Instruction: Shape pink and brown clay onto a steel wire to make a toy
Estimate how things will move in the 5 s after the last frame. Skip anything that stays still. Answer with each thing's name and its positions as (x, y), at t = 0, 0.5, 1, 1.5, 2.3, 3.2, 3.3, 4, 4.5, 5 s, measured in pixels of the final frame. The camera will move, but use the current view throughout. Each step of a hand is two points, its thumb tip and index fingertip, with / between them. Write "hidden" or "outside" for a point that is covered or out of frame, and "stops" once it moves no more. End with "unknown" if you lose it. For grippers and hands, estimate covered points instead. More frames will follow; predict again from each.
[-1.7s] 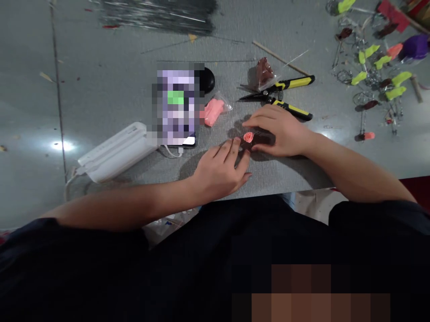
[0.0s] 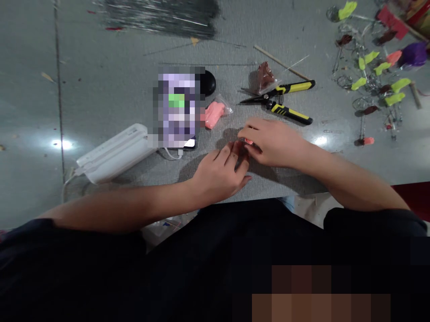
steel wire frame with pink clay rose: (249, 142) (250, 140) (253, 138) (254, 138) (254, 137) (253, 138) (253, 138) (251, 139) (246, 131) (242, 135)
left hand: (247, 174)/(247, 156) (248, 174)/(247, 154) (248, 157)/(238, 121) (239, 167)/(249, 128) (245, 171)/(256, 141) (249, 180)/(248, 157) (249, 180)/(248, 157) (248, 177)/(245, 155) (236, 146)/(234, 139) (242, 148)/(231, 137)
right hand: (247, 144)/(243, 143) (249, 142)/(246, 143) (249, 147)/(242, 131) (250, 149)/(246, 134) (253, 145)/(244, 132) (251, 140)/(244, 131) (251, 141)/(244, 130) (259, 140)/(255, 131) (261, 132)/(258, 133) (259, 143)/(251, 142)

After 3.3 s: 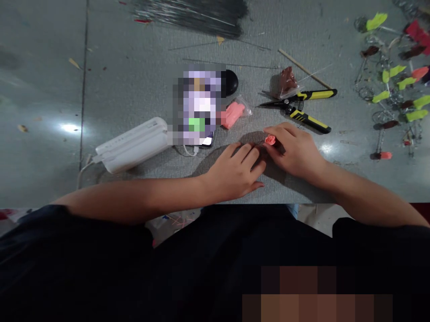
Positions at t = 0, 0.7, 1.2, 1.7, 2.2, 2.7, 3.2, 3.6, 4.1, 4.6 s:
steel wire frame with pink clay rose: (269, 141) (267, 142) (264, 134) (260, 138) (258, 144) (265, 168) (268, 206) (273, 203) (271, 201) (269, 190)
left hand: (260, 183)/(262, 159) (260, 180)/(260, 158) (253, 148)/(251, 141) (261, 151)/(249, 139) (259, 156)/(247, 148) (263, 173)/(250, 179) (258, 204)/(249, 207) (259, 208)/(247, 207) (261, 206)/(244, 204) (259, 195)/(250, 193)
right hand: (267, 144)/(261, 133) (276, 144)/(272, 135) (278, 136)/(274, 136) (276, 147)/(267, 145) (268, 157)/(267, 155) (279, 157)/(262, 146) (208, 158)/(204, 119) (208, 168)/(204, 134) (213, 135)/(215, 123) (265, 220)/(249, 171)

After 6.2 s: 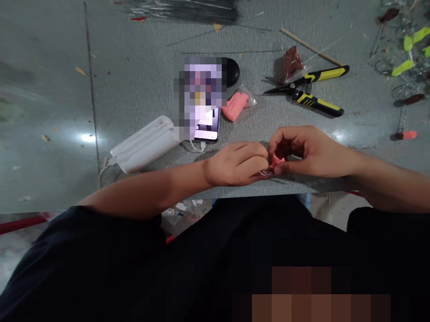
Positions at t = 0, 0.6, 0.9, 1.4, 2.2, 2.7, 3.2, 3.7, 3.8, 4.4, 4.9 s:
steel wire frame with pink clay rose: (276, 164) (275, 162) (276, 163) (276, 161) (277, 160) (276, 160) (274, 152) (273, 149) (276, 139) (270, 138) (269, 154)
left hand: (277, 176)/(264, 170) (273, 171)/(263, 168) (270, 169)/(262, 170) (269, 164)/(263, 169) (267, 164)/(262, 169) (267, 163)/(261, 168) (266, 154)/(258, 162) (270, 162)/(260, 159) (271, 168)/(262, 156) (268, 158)/(259, 156) (268, 160)/(280, 139)
right hand: (271, 175)/(271, 159) (270, 173)/(270, 157) (270, 173)/(269, 156) (271, 170)/(266, 154) (271, 170)/(263, 150) (269, 171)/(261, 148) (268, 162)/(261, 135) (274, 153)/(266, 127) (279, 138)/(273, 112) (263, 105)/(256, 90) (231, 120)/(213, 113)

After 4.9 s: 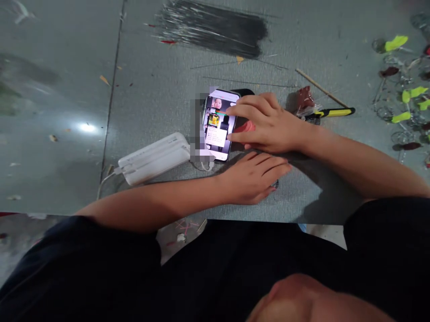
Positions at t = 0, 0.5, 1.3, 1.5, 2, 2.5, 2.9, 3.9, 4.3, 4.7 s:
steel wire frame with pink clay rose: (277, 181) (275, 186) (273, 194) (273, 195) (275, 193) (275, 194) (277, 192) (276, 194) (277, 196) (273, 196)
left hand: (275, 186)/(288, 168) (275, 196)/(278, 186) (275, 188)/(281, 182) (276, 188)/(281, 182) (277, 190)/(283, 185) (276, 189)/(284, 186) (278, 188)/(284, 185) (277, 192)/(286, 184) (277, 195)/(284, 185) (274, 192)/(284, 187)
right hand: (245, 145)/(228, 137) (237, 157)/(220, 139) (234, 157)/(218, 137) (235, 158)/(218, 143) (236, 152)/(222, 130) (236, 149)/(222, 129) (235, 156)/(223, 135) (235, 154)/(221, 149) (230, 162)/(218, 162) (246, 146)/(240, 136)

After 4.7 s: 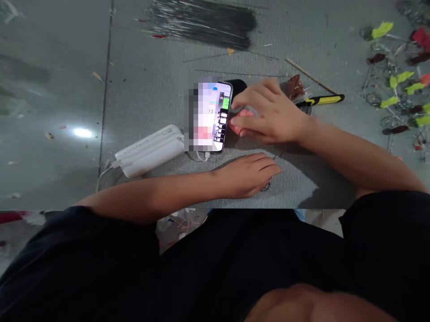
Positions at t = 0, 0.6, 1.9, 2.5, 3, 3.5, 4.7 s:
steel wire frame with pink clay rose: (268, 183) (271, 173) (271, 162) (271, 162) (271, 160) (280, 163) (267, 153)
left hand: (268, 179)/(279, 174) (255, 164)/(275, 154) (270, 168)/(283, 152) (269, 163)/(283, 155) (267, 163)/(280, 151) (266, 165)/(268, 165) (266, 165)/(279, 151)
right hand: (238, 133)/(233, 125) (278, 169)/(278, 158) (291, 128)/(285, 127) (284, 132)/(282, 123) (282, 133)/(280, 124) (284, 133)/(281, 124) (289, 98)/(288, 97)

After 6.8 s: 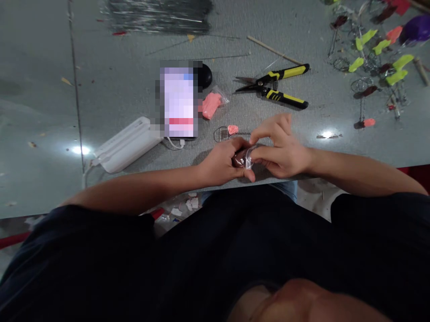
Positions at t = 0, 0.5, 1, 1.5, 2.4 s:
brown clay in a clear plastic bag: (243, 158) (242, 157) (245, 161) (232, 151) hidden
left hand: (258, 181)/(250, 154) (253, 165)/(243, 163) (262, 173)/(243, 165) (246, 166)/(233, 163) (222, 209)/(236, 200)
right hand: (254, 158)/(251, 157) (250, 157)/(241, 154) (250, 164)/(245, 155) (262, 131)/(259, 128) (216, 148)/(201, 131)

